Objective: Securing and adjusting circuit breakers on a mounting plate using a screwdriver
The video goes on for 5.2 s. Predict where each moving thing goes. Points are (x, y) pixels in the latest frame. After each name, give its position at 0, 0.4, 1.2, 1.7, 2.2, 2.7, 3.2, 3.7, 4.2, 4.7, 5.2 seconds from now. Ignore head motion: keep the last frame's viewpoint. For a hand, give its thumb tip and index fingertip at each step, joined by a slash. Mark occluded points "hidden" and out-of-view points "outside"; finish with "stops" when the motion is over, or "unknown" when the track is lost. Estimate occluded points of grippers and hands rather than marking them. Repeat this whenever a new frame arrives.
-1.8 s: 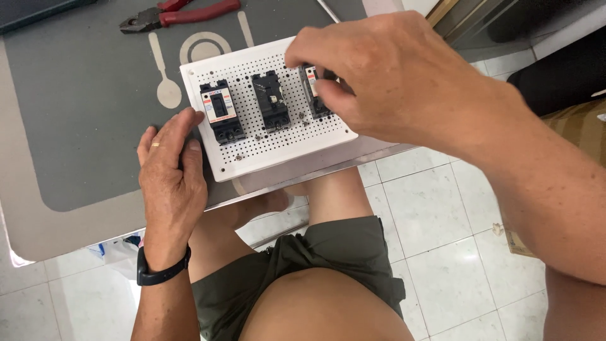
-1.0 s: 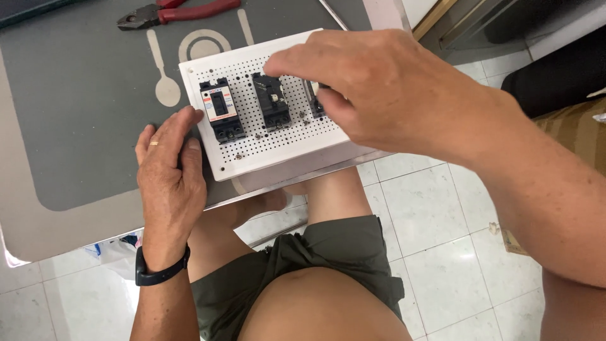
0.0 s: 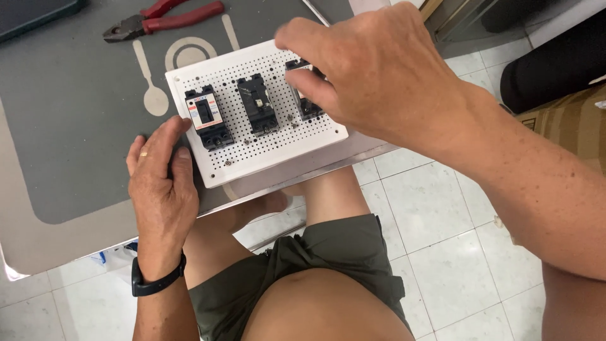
blue and black handled screwdriver: (318, 73) (322, 71) (318, 72) (314, 77) (322, 70) (318, 79) (322, 71) (347, 85) (347, 101) (350, 104) (339, 101)
right hand: (294, 72)/(287, 44) (299, 64)/(292, 49) (309, 68)/(280, 40) (310, 79)/(272, 43) (311, 73)/(284, 42) (319, 85)/(274, 31) (321, 72)/(280, 28) (334, 85)/(301, 34) (345, 99)/(314, 69) (341, 100)/(317, 71) (336, 104)/(303, 72)

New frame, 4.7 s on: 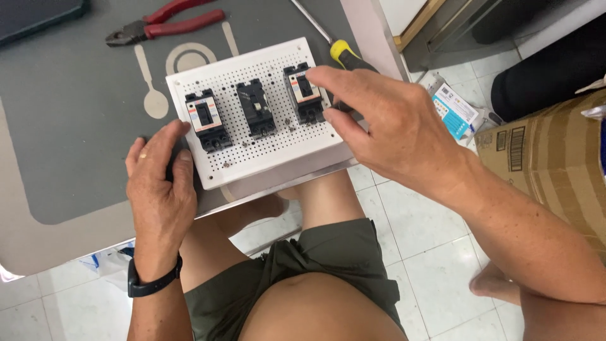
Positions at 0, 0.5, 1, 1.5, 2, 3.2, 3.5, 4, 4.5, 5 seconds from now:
blue and black handled screwdriver: (343, 107) (332, 105) (329, 95) (322, 102) (333, 97) (333, 99) (333, 99) (355, 94) (365, 85) (333, 67)
right hand: (334, 104)/(311, 76) (330, 107)/(298, 76) (319, 97)/(309, 82) (320, 108)/(295, 84) (319, 109)/(348, 88) (321, 112)/(348, 82) (320, 118)/(350, 84) (328, 106)/(354, 101) (344, 78)/(365, 91) (323, 69)/(304, 52)

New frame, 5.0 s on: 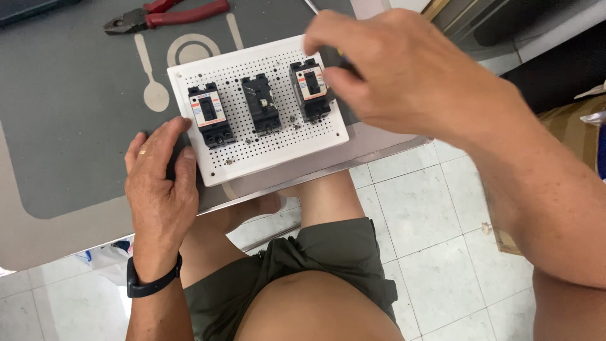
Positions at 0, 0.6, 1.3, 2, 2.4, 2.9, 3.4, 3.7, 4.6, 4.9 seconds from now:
blue and black handled screwdriver: (345, 66) (340, 73) (345, 75) (349, 79) (350, 72) (345, 77) (351, 64) (350, 69) (344, 72) (343, 71)
right hand: (335, 68)/(316, 50) (315, 71)/(317, 60) (334, 78)/(298, 44) (337, 88)/(310, 49) (315, 73)/(321, 53) (328, 84)/(303, 35) (333, 78)/outside (320, 62)/(343, 58) (351, 76)/(313, 36) (339, 73)/(318, 42)

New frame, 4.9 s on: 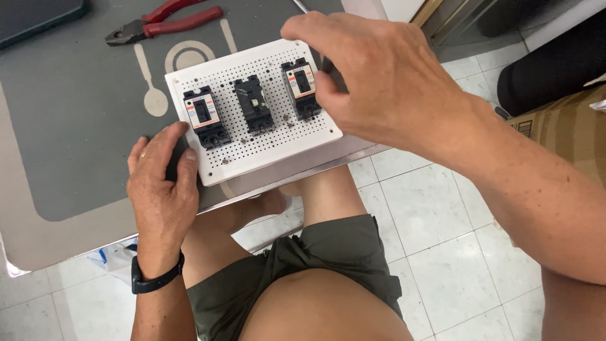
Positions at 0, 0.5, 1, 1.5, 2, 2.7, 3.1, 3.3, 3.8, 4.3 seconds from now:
right hand: (323, 69)/(299, 39) (328, 55)/(300, 48) (315, 66)/(299, 37) (310, 73)/(286, 55) (305, 55)/(316, 46) (299, 72)/(284, 40) (315, 71)/(279, 42) (326, 77)/(276, 50) (319, 67)/(323, 59) (317, 79)/(333, 46)

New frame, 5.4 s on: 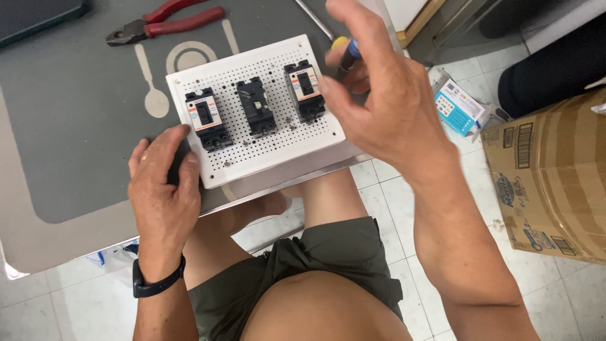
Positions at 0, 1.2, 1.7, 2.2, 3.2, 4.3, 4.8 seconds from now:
blue and black handled screwdriver: (346, 64) (327, 88) (327, 74) (342, 70) (349, 64) (338, 67) (339, 72)
left hand: (185, 158)/(189, 133) (152, 77)/(157, 87) (153, 83)/(159, 80) (151, 83)/(162, 78) (162, 87)/(166, 81) (173, 88)/(173, 79) (172, 87)/(172, 81)
right hand: (330, 80)/(330, 12) (320, 89)/(304, 53) (330, 87)/(298, 32) (315, 69)/(333, 62) (327, 45)/(338, 54) (345, 66)/(310, 43) (331, 58)/(323, 64)

